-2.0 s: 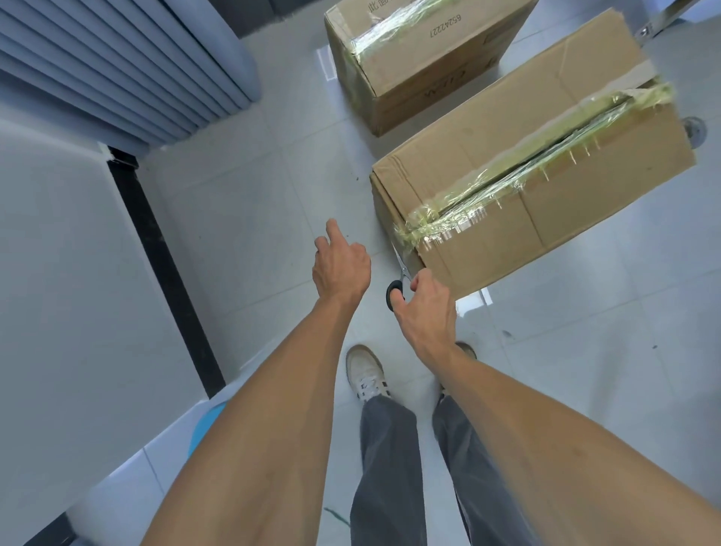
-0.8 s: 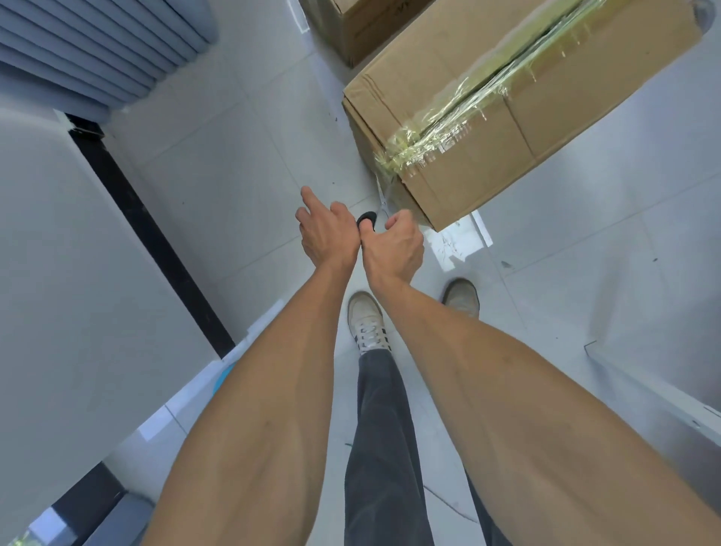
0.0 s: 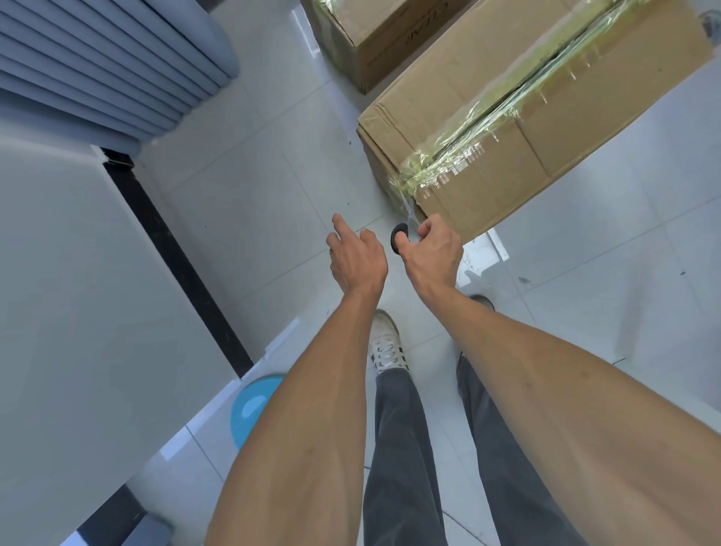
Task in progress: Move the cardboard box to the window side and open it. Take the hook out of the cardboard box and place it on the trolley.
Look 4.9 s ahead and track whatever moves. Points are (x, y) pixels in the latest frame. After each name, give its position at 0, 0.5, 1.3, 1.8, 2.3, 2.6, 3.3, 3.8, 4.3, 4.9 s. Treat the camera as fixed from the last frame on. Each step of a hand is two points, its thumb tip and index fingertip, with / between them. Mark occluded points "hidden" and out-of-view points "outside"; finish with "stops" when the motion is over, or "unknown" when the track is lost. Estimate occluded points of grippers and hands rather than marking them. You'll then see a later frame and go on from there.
black-handled scissors: (406, 225) (411, 223) (419, 225) (399, 69) outside outside outside stops
large cardboard box: (524, 107) (524, 107) (524, 107) (524, 107) (524, 107) (524, 107) (524, 107) (512, 95) (521, 91) (509, 139)
left hand: (356, 233)/(334, 217) (368, 246)/(345, 233) (410, 222)/(425, 244) (382, 96)/(402, 97) outside outside (457, 25)/(464, 31) (479, 148)/(460, 133) (513, 149)/(504, 169) (554, 199)/(561, 207)
right hand: (404, 235)/(420, 239) (415, 234)/(420, 233) (427, 239)/(431, 245) (450, 52)/(439, 67) outside outside outside (615, 112)/(599, 118) (599, 51)/(590, 51) (663, 146)/(651, 149)

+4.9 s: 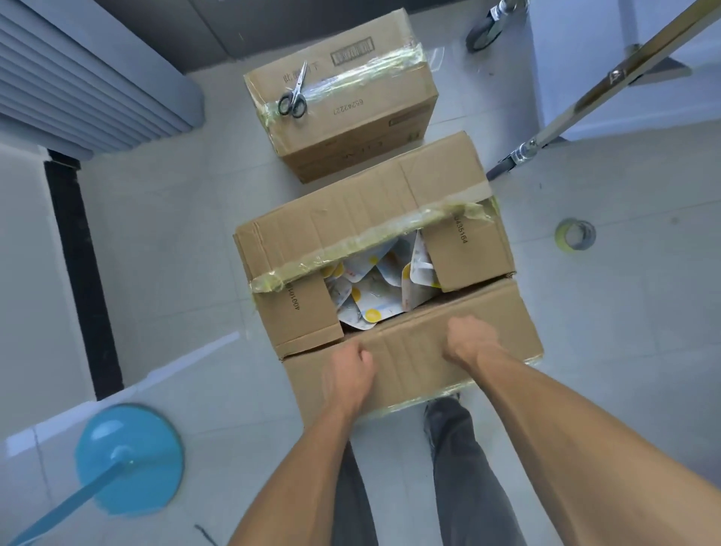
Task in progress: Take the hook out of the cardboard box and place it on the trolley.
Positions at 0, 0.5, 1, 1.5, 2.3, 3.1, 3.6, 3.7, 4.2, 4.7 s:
large cardboard box: (383, 276) (378, 262) (373, 250) (388, 254) (385, 241) (376, 251) stops
pack of white hooks: (424, 261) (424, 261) (424, 261) (424, 261) (424, 261) (424, 261) (424, 261) (424, 261) (424, 261) (447, 238)
left hand: (360, 356)/(364, 365) (342, 271)/(332, 248) (272, 186)/(263, 146) (299, 205)/(275, 174) (337, 297)/(340, 291) (265, 361)/(260, 342) (297, 367)/(254, 310) (298, 367)/(252, 307) (278, 324)/(287, 319) (439, 262)/(440, 257)
right hand: (454, 343)/(454, 339) (410, 287)/(412, 277) (422, 292)/(456, 270) (474, 247)/(513, 229) (448, 288)/(460, 261) (417, 326)/(427, 306) (416, 338)/(439, 293) (416, 337)/(441, 293) (433, 288)/(457, 260) (477, 264)/(479, 255)

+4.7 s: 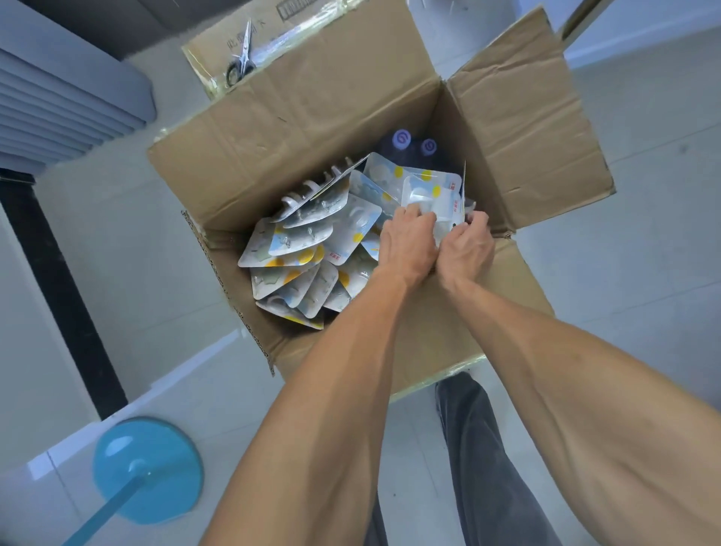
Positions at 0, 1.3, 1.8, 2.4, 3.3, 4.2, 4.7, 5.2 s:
pack of white hooks: (431, 203) (364, 246) (358, 265) (337, 215) hidden outside outside outside
pack of white hooks: (464, 200) (438, 228) (420, 229) (428, 200) hidden hidden outside outside
left hand: (427, 231)/(428, 225) (341, 267)/(335, 277) (326, 272)/(325, 281) (301, 228)/(303, 243) unknown
right hand: (470, 228)/(472, 217) (425, 230)/(443, 242) (429, 240)/(430, 248) (449, 203)/(450, 216) unknown

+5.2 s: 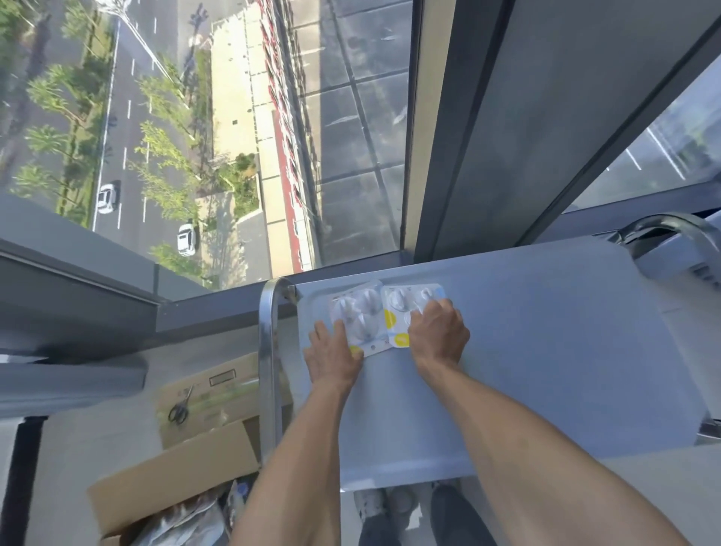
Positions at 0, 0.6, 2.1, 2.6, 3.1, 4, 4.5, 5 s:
pack of white hooks: (359, 320) (361, 316) (350, 327) (344, 333) stops
pack of white hooks: (412, 313) (426, 318) (415, 313) (419, 317) stops
pack of white hooks: hidden hidden hidden hidden hidden outside (185, 516) (201, 514)
left hand: (357, 346)/(337, 324) (348, 354)/(351, 327) (315, 353)/(312, 321) (228, 483)/(191, 455) outside outside (164, 527)/(167, 521) (186, 529)/(177, 529)
right hand: (423, 311)/(430, 317) (412, 347)/(416, 308) (415, 368)/(425, 334) (321, 476)/(328, 436) outside/(157, 504) outside outside outside

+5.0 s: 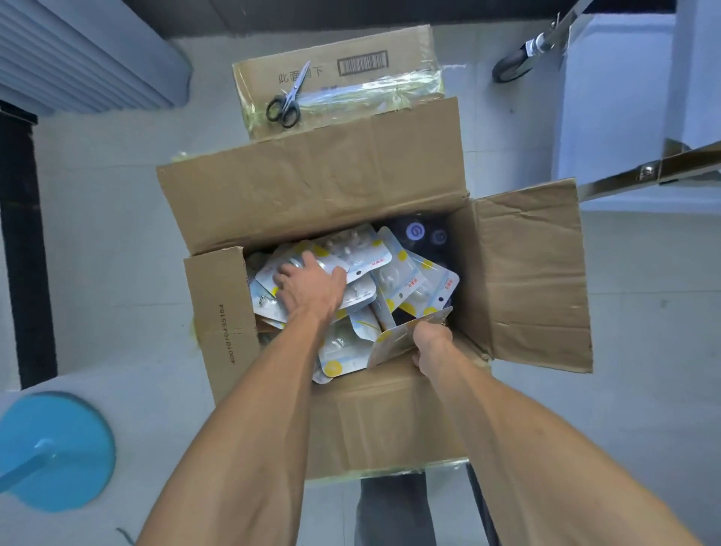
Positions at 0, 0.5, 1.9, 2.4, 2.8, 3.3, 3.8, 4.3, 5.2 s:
pack of white hooks: (349, 253) (325, 270) (370, 259) hidden hidden hidden hidden hidden hidden
pack of green hooks: (406, 337) (403, 307) (443, 274) outside hidden hidden hidden hidden hidden
left hand: (331, 267)/(309, 267) (345, 293)/(346, 280) (358, 272)/(354, 267) unknown
right hand: (417, 327)/(425, 328) (407, 313)/(417, 311) (463, 296)/(469, 293) unknown

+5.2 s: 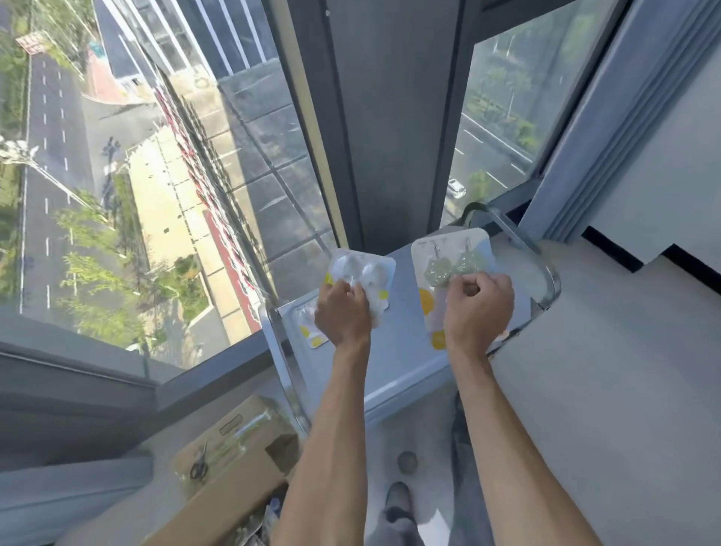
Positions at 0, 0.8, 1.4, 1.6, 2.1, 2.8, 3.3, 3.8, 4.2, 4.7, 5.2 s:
pack of white hooks: (359, 286) (397, 283) (396, 273) (396, 275) (398, 276) (397, 279) (397, 279) hidden hidden hidden hidden
pack of green hooks: (455, 284) (439, 265) (434, 266) (434, 267) (441, 262) (443, 267) (443, 267) hidden hidden hidden hidden
left hand: (350, 285)/(352, 298) (396, 278)/(396, 286) (404, 275)/(397, 277) (402, 278)/(399, 282) (401, 275)/(390, 275) (360, 300)/(341, 292) (221, 442)/(206, 431) outside outside outside outside
right hand: (462, 280)/(458, 284) (441, 264)/(439, 266) (434, 268)/(435, 265) (437, 267)/(435, 264) (437, 266)/(440, 255) (406, 294)/(405, 280) (308, 419)/(303, 401) outside/(186, 523) outside (244, 538)/(242, 538) (241, 529)/(250, 531)

